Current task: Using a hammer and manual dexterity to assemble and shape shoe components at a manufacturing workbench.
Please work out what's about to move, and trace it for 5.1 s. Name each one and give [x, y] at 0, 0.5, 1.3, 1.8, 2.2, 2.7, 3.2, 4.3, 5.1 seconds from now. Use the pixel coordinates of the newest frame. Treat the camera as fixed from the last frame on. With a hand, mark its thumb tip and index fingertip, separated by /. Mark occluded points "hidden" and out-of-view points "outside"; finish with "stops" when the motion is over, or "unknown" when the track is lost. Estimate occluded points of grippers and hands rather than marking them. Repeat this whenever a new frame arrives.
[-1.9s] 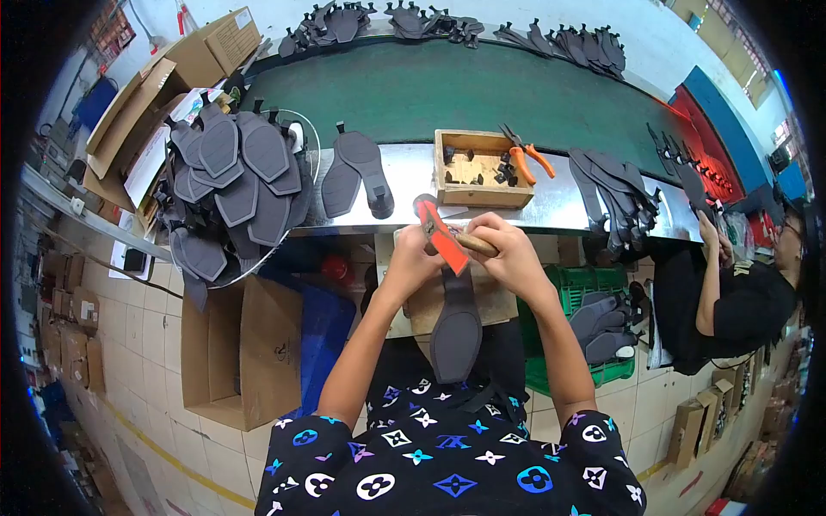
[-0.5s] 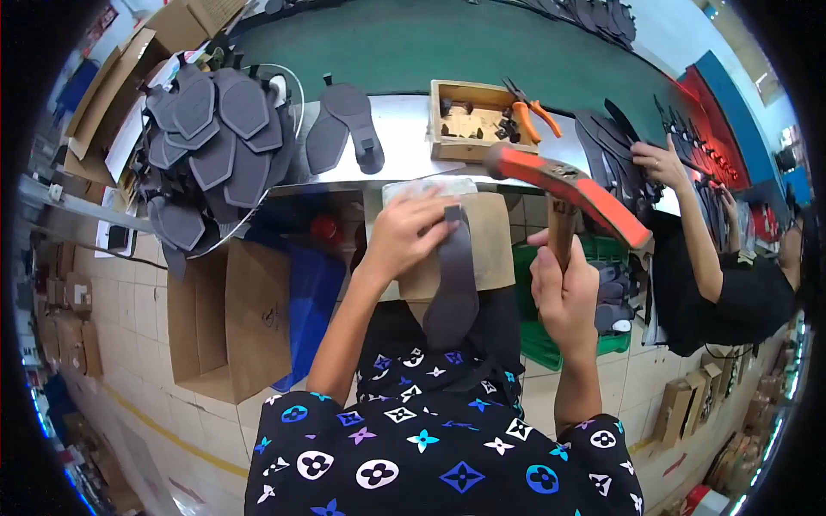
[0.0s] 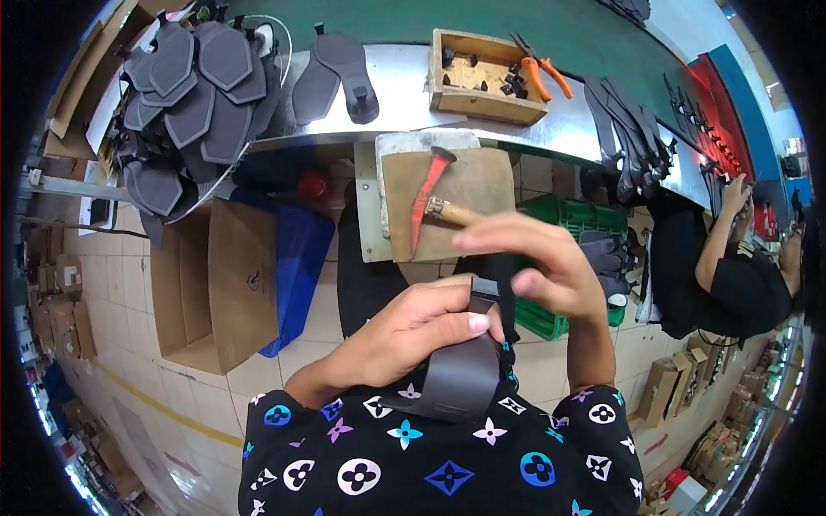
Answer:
red-headed hammer with wooden handle: [452, 213] [452, 213] [452, 213] [452, 213] [452, 213] [529, 275] [544, 279] [531, 117] [474, 138]
dark grey heeled shoe sole: [462, 368] [463, 418] [429, 206] [318, 78] stops
dark grey heeled shoe sole: hidden hidden hidden [643, 107] [459, 101] [432, 210] [426, 210] [434, 212] [446, 240]
small black heel tip: [484, 288] [529, 363] hidden hidden hidden hidden hidden hidden hidden
small black heel tip: hidden hidden hidden hidden hidden hidden hidden [488, 135] [455, 152]
left hand: [482, 323]/[495, 337] [510, 390]/[508, 416] [459, 176]/[463, 158] [295, 49]/[280, 31] [518, 147]/[532, 60] [450, 162]/[428, 126] [499, 93]/[502, 80] [448, 142]/[440, 113] [446, 168]/[447, 146]
right hand: [487, 276]/[470, 231] [538, 389]/[516, 344] [557, 177]/[563, 154] [670, 127]/[671, 133] [585, 119]/[533, 107] [540, 307]/[545, 297] [524, 281]/[518, 274] [497, 144]/[497, 134] [482, 166]/[480, 145]

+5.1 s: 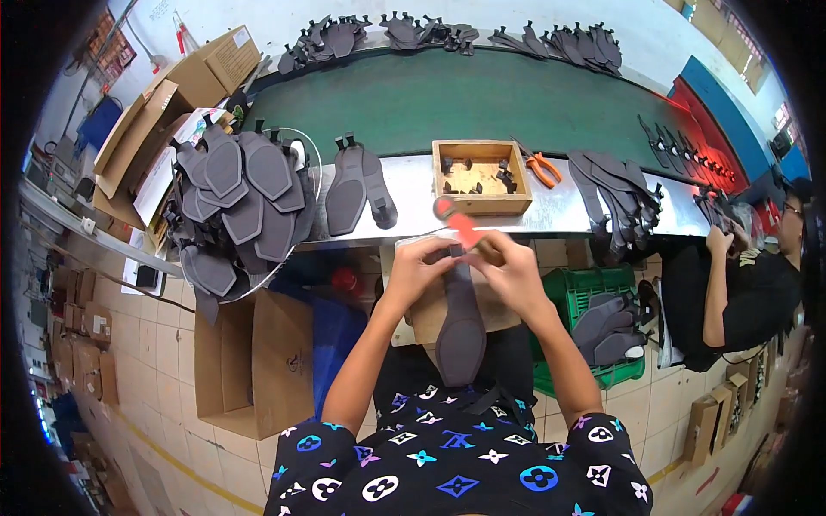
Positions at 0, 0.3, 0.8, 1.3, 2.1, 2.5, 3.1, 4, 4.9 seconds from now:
red-headed hammer with wooden handle: [470, 236] [501, 261] [498, 257] [498, 255] [463, 298] [463, 298] [463, 298] hidden [588, 358]
dark grey heeled shoe sole: [460, 322] [459, 324] [459, 320] [469, 371] [443, 446] [445, 445] [373, 177] stops
dark grey heeled shoe sole: hidden hidden hidden hidden hidden hidden [624, 234] [522, 293] [450, 310]
small black heel tip: [457, 249] [456, 251] [460, 274] [465, 303] [511, 426] [501, 400] hidden hidden hidden
left hand: [452, 262]/[452, 243] [454, 263]/[456, 249] [457, 273]/[417, 208] [468, 320]/[456, 314] [491, 440]/[506, 445] [490, 429]/[497, 427] [324, 207]/[303, 201] [521, 265]/[529, 234] [458, 232]/[458, 205]
right hand: [478, 258]/[475, 241] [505, 295]/[508, 265] [505, 289]/[501, 265] [511, 279]/[510, 248] [509, 431]/[498, 407] [504, 412]/[492, 388] [636, 246]/[637, 244] [593, 306]/[567, 313] [574, 357]/[577, 354]

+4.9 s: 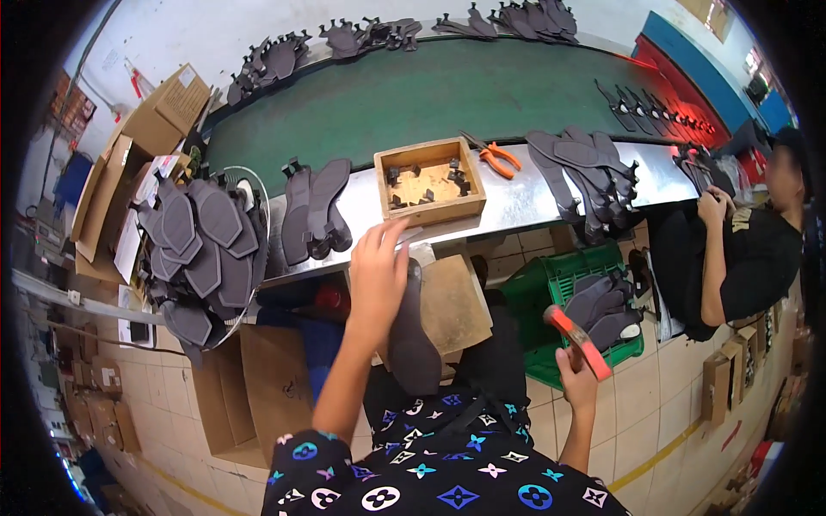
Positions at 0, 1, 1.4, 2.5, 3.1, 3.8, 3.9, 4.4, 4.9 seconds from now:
red-headed hammer with wooden handle: [576, 351] [511, 264] [448, 233] [414, 251] [404, 270] [427, 286] [493, 289] [433, 294] [426, 317]
dark grey heeled shoe sole: [412, 333] [414, 378] [406, 341] [418, 344] [419, 344] [419, 345] [418, 345] [427, 340] [430, 442]
small black heel tip: hidden [451, 296] [417, 269] [400, 270] [400, 273] [401, 276] [402, 277] [411, 319] [424, 378]
left hand: [408, 250]/[403, 222] [438, 303]/[439, 280] [403, 275]/[387, 254] [402, 284]/[396, 272] [402, 284]/[397, 266] [402, 290]/[397, 266] [404, 294]/[383, 252] [416, 304]/[410, 268] [430, 401]/[429, 401]
right hand: [559, 353]/[562, 349] [465, 297]/[458, 276] [428, 278]/[425, 266] [408, 271]/[407, 256] [418, 280]/[409, 263] [443, 320]/[437, 284] [468, 343]/[466, 310] [441, 320]/[435, 290] [444, 321]/[420, 300]

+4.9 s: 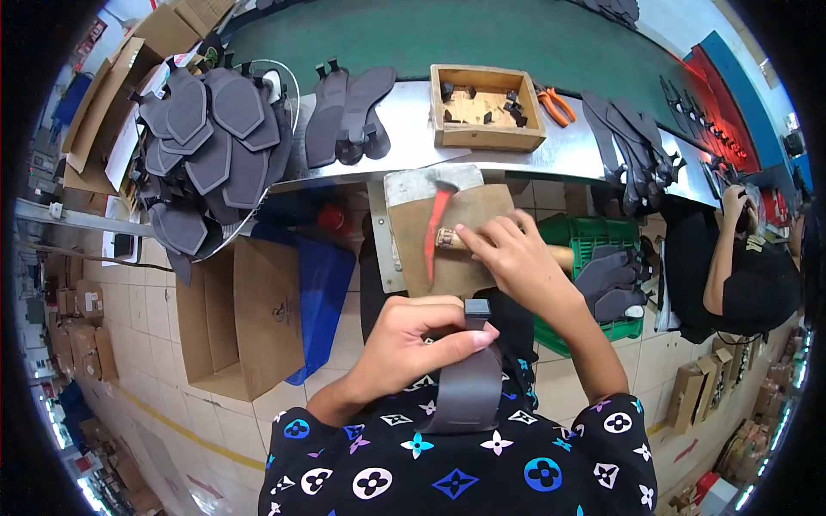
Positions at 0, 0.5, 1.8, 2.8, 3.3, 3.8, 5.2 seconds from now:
red-headed hammer with wooden handle: [471, 243] [471, 239] [471, 239] [471, 239] [471, 239] [471, 239] [579, 285]
dark grey heeled shoe sole: [467, 384] [454, 421] [316, 113] [328, 124] stops
dark grey heeled shoe sole: hidden hidden hidden [648, 133] [393, 179] [374, 91] [374, 91]
dark grey heeled shoe sole: hidden hidden hidden hidden hidden [631, 124] [443, 267]
small black heel tip: [476, 308] [504, 361] hidden hidden hidden hidden hidden
left hand: [482, 336]/[476, 336] [496, 385]/[515, 398] [314, 108]/[297, 105] [348, 165]/[345, 149] [515, 229]/[471, 180] [314, 110]/[316, 73] [437, 189]/[392, 151]
right hand: [487, 252]/[469, 223] [505, 380]/[486, 342] [586, 245]/[584, 228] [677, 160]/[693, 171] [519, 207]/[469, 217] [666, 144]/[671, 154] [563, 299]/[574, 317]

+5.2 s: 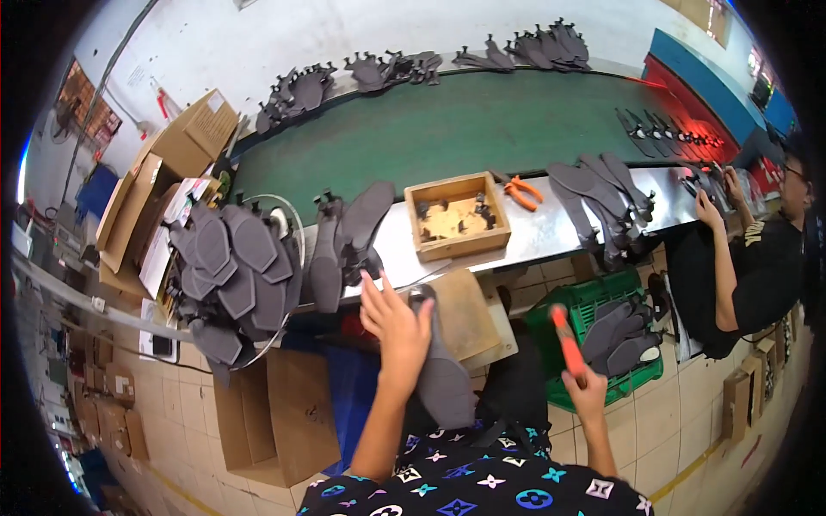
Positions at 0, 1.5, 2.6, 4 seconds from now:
red-headed hammer with wooden handle: [572, 355] [540, 331] [501, 278] [470, 284]
dark grey heeled shoe sole: [440, 365] [432, 370] [438, 363] [464, 365]
small black heel tip: hidden [467, 349] [457, 307] [441, 299]
left hand: [426, 300]/[382, 275] [455, 354]/[456, 338] [433, 300]/[425, 280] [439, 310]/[439, 294]
right hand: [564, 370]/[578, 382] [475, 359]/[476, 334] [463, 312]/[464, 306] [469, 318]/[464, 290]

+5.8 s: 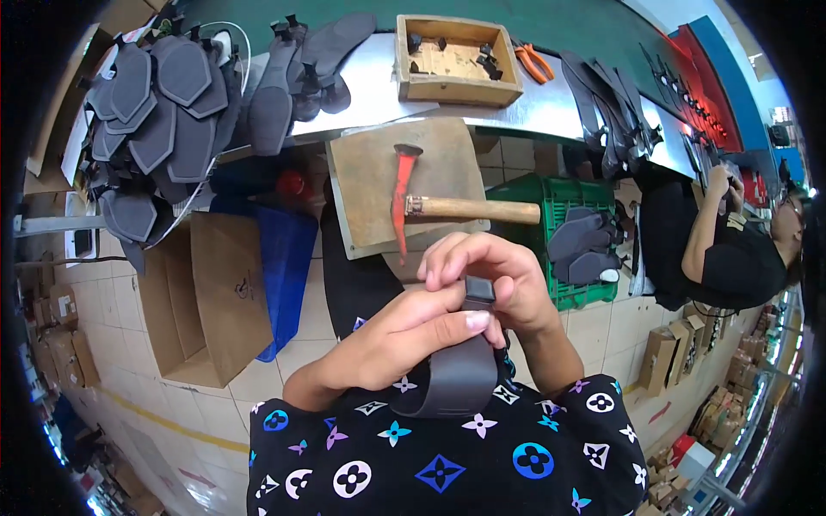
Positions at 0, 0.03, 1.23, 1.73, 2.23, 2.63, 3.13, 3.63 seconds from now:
red-headed hammer with wooden handle: [445, 208] [445, 208] [445, 208] [445, 208] [513, 219] [599, 302] [579, 249] [640, 196]
dark grey heeled shoe sole: [458, 372] [458, 373] [350, 82] [362, 44] stops
dark grey heeled shoe sole: hidden hidden [641, 99] [446, 45] [409, 204] [440, 213] stops
small black heel tip: [479, 289] [480, 288] outside hidden hidden hidden hidden hidden
left hand: [479, 311]/[493, 333] [483, 316]/[495, 340] [357, 68]/[361, 52] [502, 127]/[503, 71] [401, 161]/[372, 136] [476, 60]/[479, 45] [454, 66]/[451, 61] [503, 116]/[508, 104]
right hand: [512, 278]/[451, 286] [515, 280]/[453, 290] [651, 119]/[660, 127] [554, 90]/[514, 69] [523, 242]/[532, 241] [577, 296]/[568, 299] [553, 245]/[544, 249] [571, 182]/[553, 175]

